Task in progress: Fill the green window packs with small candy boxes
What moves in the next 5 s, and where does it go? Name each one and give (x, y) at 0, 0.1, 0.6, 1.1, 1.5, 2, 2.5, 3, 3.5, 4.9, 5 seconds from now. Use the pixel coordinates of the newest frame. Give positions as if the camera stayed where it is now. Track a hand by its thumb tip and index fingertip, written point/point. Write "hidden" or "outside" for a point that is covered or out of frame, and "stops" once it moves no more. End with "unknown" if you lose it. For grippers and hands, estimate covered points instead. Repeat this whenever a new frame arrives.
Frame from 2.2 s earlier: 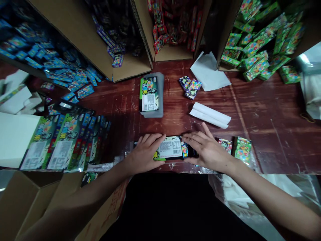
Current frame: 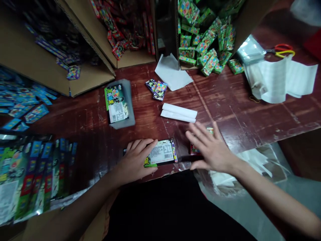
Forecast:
green window pack: (154, 153) (155, 152) (153, 152) (156, 149) (156, 152) (144, 153) (140, 154) (139, 155) (137, 154) (138, 159) (139, 158)
red candy box: (195, 147) (197, 143) (177, 148) (176, 145) hidden hidden hidden hidden hidden hidden hidden
green candy box: (211, 134) (211, 134) (203, 143) (196, 152) (177, 132) (147, 109) (141, 116) (145, 122) hidden hidden hidden
left hand: (154, 165)/(158, 142) (154, 164)/(159, 141) (154, 165)/(157, 140) (156, 162)/(159, 138) (163, 164)/(154, 136) (142, 143)/(143, 134) (140, 145)/(141, 137) (139, 152)/(132, 130) (139, 155)/(131, 134) (136, 136)/(137, 138) (137, 136)/(138, 138)
right hand: (189, 167)/(185, 133) (199, 161)/(195, 130) (184, 159)/(173, 139) (202, 160)/(189, 141) (175, 139)/(178, 122) (153, 114)/(152, 99) (147, 116)/(145, 110) (151, 122)/(151, 120) (148, 133)/(145, 130) (147, 135)/(152, 136) (147, 135)/(152, 137)

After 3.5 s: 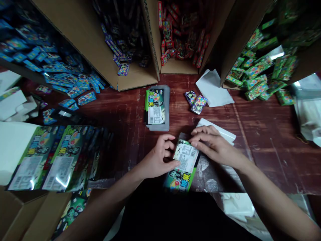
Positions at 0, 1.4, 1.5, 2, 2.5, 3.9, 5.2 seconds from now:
green window pack: (183, 164) (184, 170) (185, 169) (189, 156) (191, 150) (181, 169) (185, 177)
folded white sticker sheet: (217, 132) (217, 132) (217, 132) (213, 130) (220, 132) (206, 146) (206, 146)
left hand: (179, 164)/(174, 141) (181, 145)/(179, 146) (182, 146)/(181, 148) (185, 134)/(189, 131) (213, 113)/(211, 113) (173, 141)/(175, 142) (182, 158)/(179, 152)
right hand: (194, 146)/(189, 142) (193, 148)/(194, 149) (194, 148)/(194, 151) (215, 130)/(215, 123) (221, 117)/(219, 109) (194, 142)/(198, 113) (189, 154)/(188, 133)

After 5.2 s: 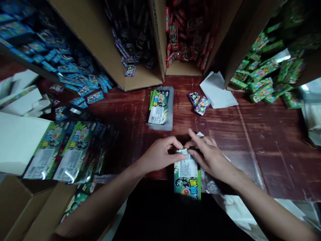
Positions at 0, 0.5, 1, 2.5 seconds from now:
green window pack: (187, 174) (177, 146) (182, 169) (172, 181)
left hand: (185, 155)/(182, 150) (158, 155)/(152, 141) (179, 177)/(176, 142) (169, 159)/(172, 157)
right hand: (192, 152)/(191, 131) (199, 146)/(220, 130) (192, 158)/(211, 141) (184, 159)/(189, 130)

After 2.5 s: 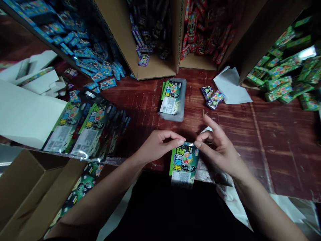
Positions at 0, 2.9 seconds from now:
left hand: (183, 143)/(185, 142) (172, 93)/(163, 85)
right hand: (198, 145)/(205, 117) (244, 120)/(261, 107)

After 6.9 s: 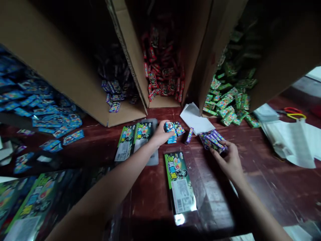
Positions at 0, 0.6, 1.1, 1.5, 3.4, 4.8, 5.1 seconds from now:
green window pack: (180, 184) (180, 184) (180, 184) (180, 184) (180, 184) (197, 188) (202, 185)
bunch of blue candy boxes: (171, 132) (166, 137) (168, 135) stops
blue candy box: hidden (167, 138) (182, 156) (199, 172) (201, 172) (201, 172) (207, 175)
purple candy box: hidden (178, 129) (205, 156) (227, 177) (225, 173) (230, 181) (230, 182)
left hand: (175, 133)/(172, 121) (172, 144)/(170, 127) (187, 168)/(187, 138) (206, 185)/(211, 166) (175, 134)/(173, 138) (190, 209)/(203, 177) (222, 194)/(222, 164)
right hand: (213, 150)/(220, 142) (180, 144)/(176, 121) (201, 167)/(197, 142) (225, 189)/(224, 162) (226, 187)/(222, 156) (224, 198)/(230, 164) (227, 200)/(241, 163)

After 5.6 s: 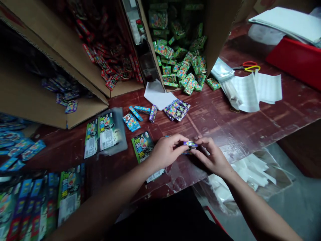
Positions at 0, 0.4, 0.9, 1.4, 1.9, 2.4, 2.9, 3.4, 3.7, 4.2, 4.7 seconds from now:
green window pack: (147, 156) (147, 156) (148, 163) (139, 172) (140, 168) (142, 166) (144, 165) (145, 161) (146, 159) hidden hidden
blue candy box: (172, 146) (170, 144) (170, 144) (165, 148) (163, 160) (164, 160) (167, 159) hidden hidden hidden hidden
purple candy box: (190, 145) (189, 149) (191, 146) (174, 161) (174, 161) (174, 161) (175, 155) (168, 152) (167, 154) hidden hidden
left hand: (188, 147)/(190, 141) (187, 152)/(187, 149) (145, 171)/(163, 146) (152, 183)/(145, 161) (153, 179)/(152, 156) (154, 179)/(154, 156) (155, 178)/(156, 155) (157, 174)/(155, 152) (158, 176)/(157, 151) (147, 141)/(147, 126) (144, 77)/(131, 57)
right hand: (194, 153)/(195, 144) (191, 153)/(189, 147) (188, 150)/(192, 127) (172, 157)/(167, 136) (169, 172)/(161, 153) (172, 177)/(163, 149) (180, 168)/(169, 147) (174, 165)/(166, 142) (173, 169)/(163, 147) unknown

